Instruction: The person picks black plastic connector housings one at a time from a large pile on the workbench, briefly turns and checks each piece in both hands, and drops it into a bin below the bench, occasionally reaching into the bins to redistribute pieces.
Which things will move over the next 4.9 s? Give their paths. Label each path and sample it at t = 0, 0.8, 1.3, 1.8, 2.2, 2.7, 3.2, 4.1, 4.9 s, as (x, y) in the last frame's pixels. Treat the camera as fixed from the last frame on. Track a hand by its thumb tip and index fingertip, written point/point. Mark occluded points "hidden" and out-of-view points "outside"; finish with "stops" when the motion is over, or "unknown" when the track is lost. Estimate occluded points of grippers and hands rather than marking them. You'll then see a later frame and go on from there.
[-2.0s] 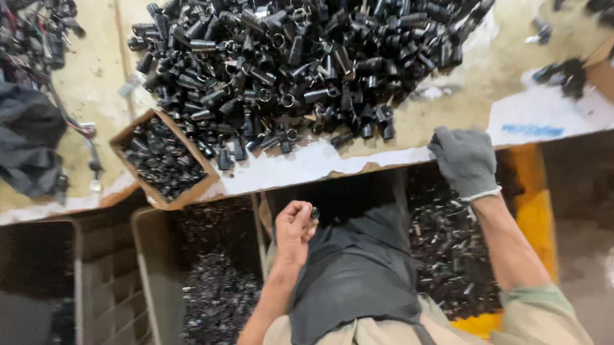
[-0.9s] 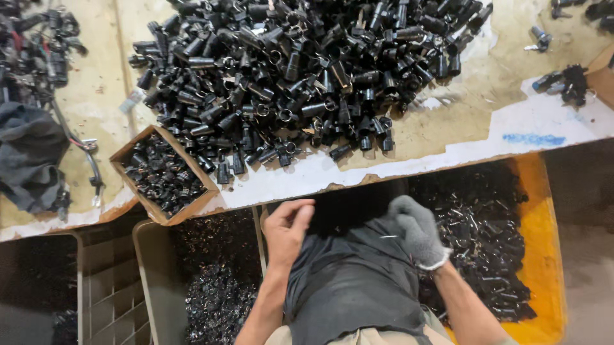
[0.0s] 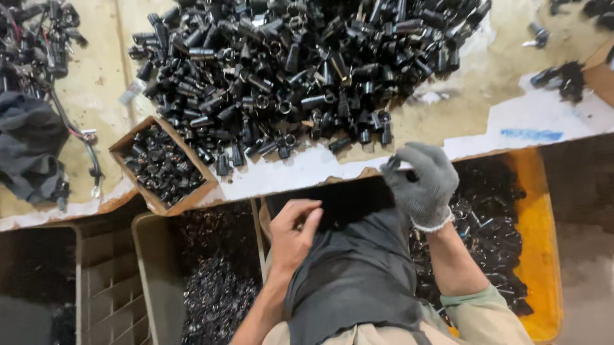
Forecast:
black plastic connector housing: (395, 164) (368, 194) (365, 196) (355, 201) hidden hidden hidden hidden hidden
black plastic connector housing: (340, 144) (340, 144) (340, 144) (340, 144) (340, 144) (351, 150) (347, 202) (342, 212) hidden
small black round insert: hidden hidden hidden hidden (308, 201) (292, 202) (300, 209) hidden hidden
left hand: (318, 211)/(317, 203) (364, 215)/(357, 193) (362, 216)/(353, 196) (315, 193)/(322, 184) (305, 215)/(308, 204) (283, 201)/(289, 197) (295, 197)/(299, 200) (338, 216)/(338, 208) (291, 192)/(288, 182)
right hand: (386, 165)/(403, 153) (367, 197)/(374, 179) (366, 203)/(372, 181) (345, 199)/(354, 182) (354, 172)/(356, 149) (342, 158)/(343, 141) (332, 204)/(343, 193) (341, 220)/(334, 180) (360, 190)/(371, 156)

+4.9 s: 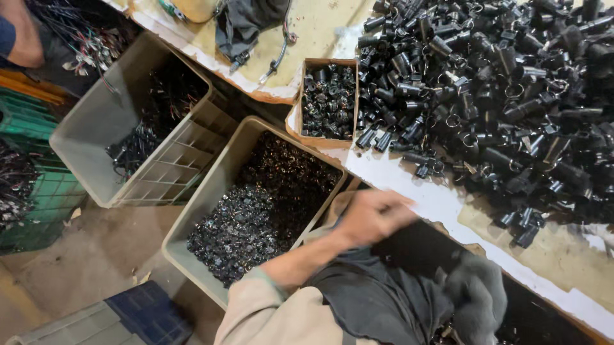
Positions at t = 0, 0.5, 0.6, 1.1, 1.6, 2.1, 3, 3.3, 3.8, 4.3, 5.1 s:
black plastic connector housing: hidden hidden (524, 232) (518, 236) (500, 252) (479, 271) (437, 256) (418, 248) (419, 258) (421, 258) (440, 270)
handful of small black inserts: hidden hidden hidden hidden hidden hidden (344, 214) (405, 243) (400, 249) (399, 248) (395, 258)
left hand: (409, 215)/(411, 205) (321, 220)/(300, 202) (323, 219)/(303, 205) (317, 216)/(304, 213) (322, 198)/(319, 199) (327, 169)/(327, 167) (348, 196)/(352, 198) (421, 255)/(420, 248) (417, 264)/(419, 257) (417, 260)/(422, 255) (410, 245)/(417, 253)
right hand: (454, 263)/(490, 247) (528, 279)/(559, 278) (523, 254)/(550, 253) (513, 238)/(522, 246) (562, 256)/(565, 263) (467, 251)/(457, 257) (421, 248)/(441, 238) (409, 253)/(429, 234) (406, 258)/(424, 235) (411, 260)/(427, 234) (426, 265)/(439, 246)

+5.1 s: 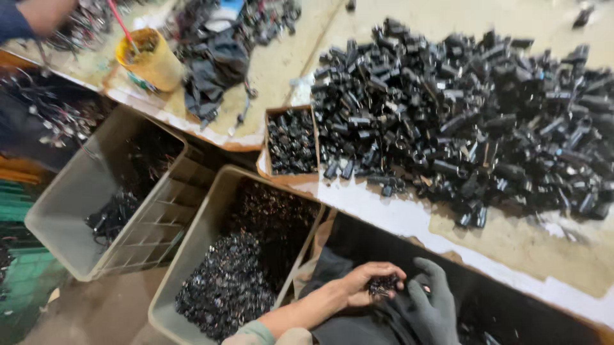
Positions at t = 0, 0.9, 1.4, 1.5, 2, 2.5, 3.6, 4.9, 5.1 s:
black plastic connector housing: hidden (462, 222) (528, 251) (481, 275) (411, 267) hidden hidden hidden hidden
black plastic connector housing: hidden hidden hidden hidden hidden hidden (489, 222) (411, 267) (404, 265)
handful of small black inserts: (383, 285) (375, 277) (374, 264) (378, 258) (394, 260) (368, 273) (379, 259) (391, 269) (389, 264)
left hand: (394, 269)/(402, 275) (379, 261)/(385, 265) (379, 251)/(379, 253) (393, 250)/(390, 252) (413, 274)/(414, 266) (372, 247)/(378, 254) (383, 243)/(384, 247) (413, 277)/(408, 269) (410, 270)/(406, 260)
right hand: (412, 286)/(420, 264) (451, 218)/(474, 220) (508, 256)/(524, 258) (459, 257)/(470, 262) (402, 272)/(413, 245) (477, 296)/(486, 290) (481, 226)/(494, 230) (401, 270)/(410, 254) (402, 272)/(407, 252)

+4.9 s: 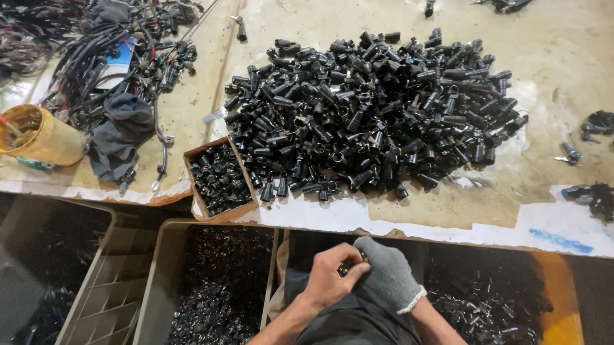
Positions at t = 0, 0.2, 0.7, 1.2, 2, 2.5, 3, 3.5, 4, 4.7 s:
black plastic connector housing: hidden hidden hidden hidden hidden (427, 209) (361, 265) (354, 259) (350, 263) (362, 241)
handful of small black inserts: (345, 266) (342, 262) (342, 262) (342, 261) (330, 289) (325, 267) (340, 263) (338, 255) (334, 263) (339, 245)
left hand: (366, 267)/(359, 261) (361, 261)/(355, 253) (363, 267)/(362, 256) (361, 266)/(362, 258) (337, 259)/(344, 260) (324, 248)/(329, 249) (361, 267)/(363, 258) (359, 264)/(362, 259) (352, 266)/(351, 261) (352, 247)/(352, 239)
right hand: (356, 264)/(359, 246) (357, 265)/(355, 245) (361, 273)/(361, 237) (359, 270)/(359, 236) (429, 251)/(435, 240) (419, 214)/(421, 201) (357, 273)/(355, 240) (356, 271)/(354, 232) (352, 273)/(350, 242) (361, 250)/(365, 225)

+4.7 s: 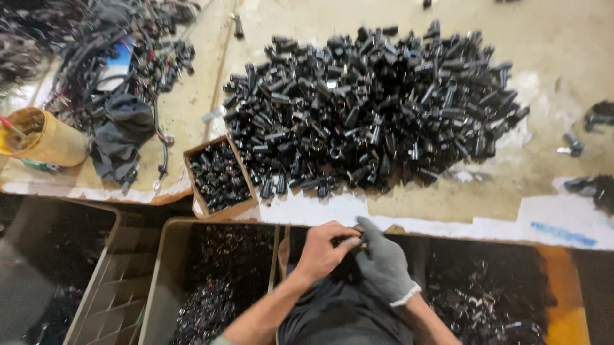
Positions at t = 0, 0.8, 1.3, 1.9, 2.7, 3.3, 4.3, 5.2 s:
black plastic connector housing: (361, 237) (417, 274) hidden hidden hidden hidden hidden hidden
black plastic connector housing: hidden hidden (426, 179) (433, 194) (353, 255) hidden hidden hidden
black plastic connector housing: hidden hidden hidden hidden hidden hidden (362, 249) (404, 278)
handful of small black inserts: (339, 241) (329, 265) (334, 267) (320, 264) (339, 249) (341, 268) (339, 247) (324, 250)
left hand: (351, 242)/(352, 235) (330, 248)/(339, 246) (334, 245)/(345, 252) (316, 249)/(322, 247) (361, 254)/(363, 249) (337, 258)/(347, 255) (361, 254)/(359, 245) (316, 239)/(328, 241)
right hand: (359, 245)/(363, 220) (420, 263)/(413, 266) (449, 269)/(454, 257) (426, 196)/(438, 181) (359, 260)/(356, 230) (422, 229)/(427, 222) (354, 254)/(358, 234) (409, 268)/(402, 260)

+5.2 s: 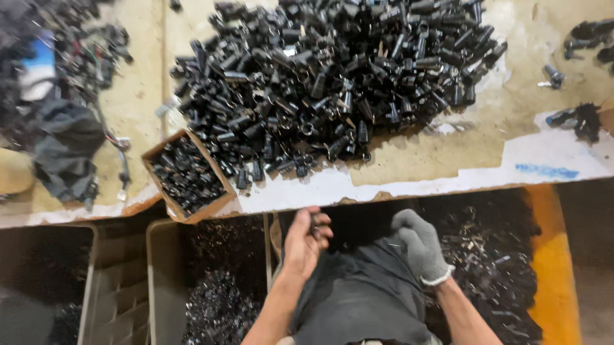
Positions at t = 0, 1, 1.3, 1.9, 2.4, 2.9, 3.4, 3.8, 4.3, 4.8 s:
black plastic connector housing: hidden (350, 207) (349, 248) (352, 237) (357, 243) (356, 239) (359, 235) (357, 237) (354, 239) hidden
small black round insert: hidden hidden hidden (313, 227) (345, 245) (344, 241) (338, 243) (330, 234) hidden hidden
left hand: (304, 218)/(317, 217) (320, 209)/(317, 213) (234, 180)/(234, 184) (300, 228)/(311, 217) (351, 247)/(346, 239) (345, 242)/(337, 240) (332, 235)/(340, 233) (328, 233)/(331, 227) (350, 241)/(351, 234) (317, 208)/(316, 205)
right hand: (401, 229)/(393, 223) (335, 208)/(348, 195) (340, 257)/(342, 230) (334, 238)/(344, 229) (346, 247)/(348, 227) (346, 242)/(349, 218) (347, 238)/(350, 215) (347, 241)/(350, 217) (348, 244)/(345, 215) (410, 233)/(405, 229)

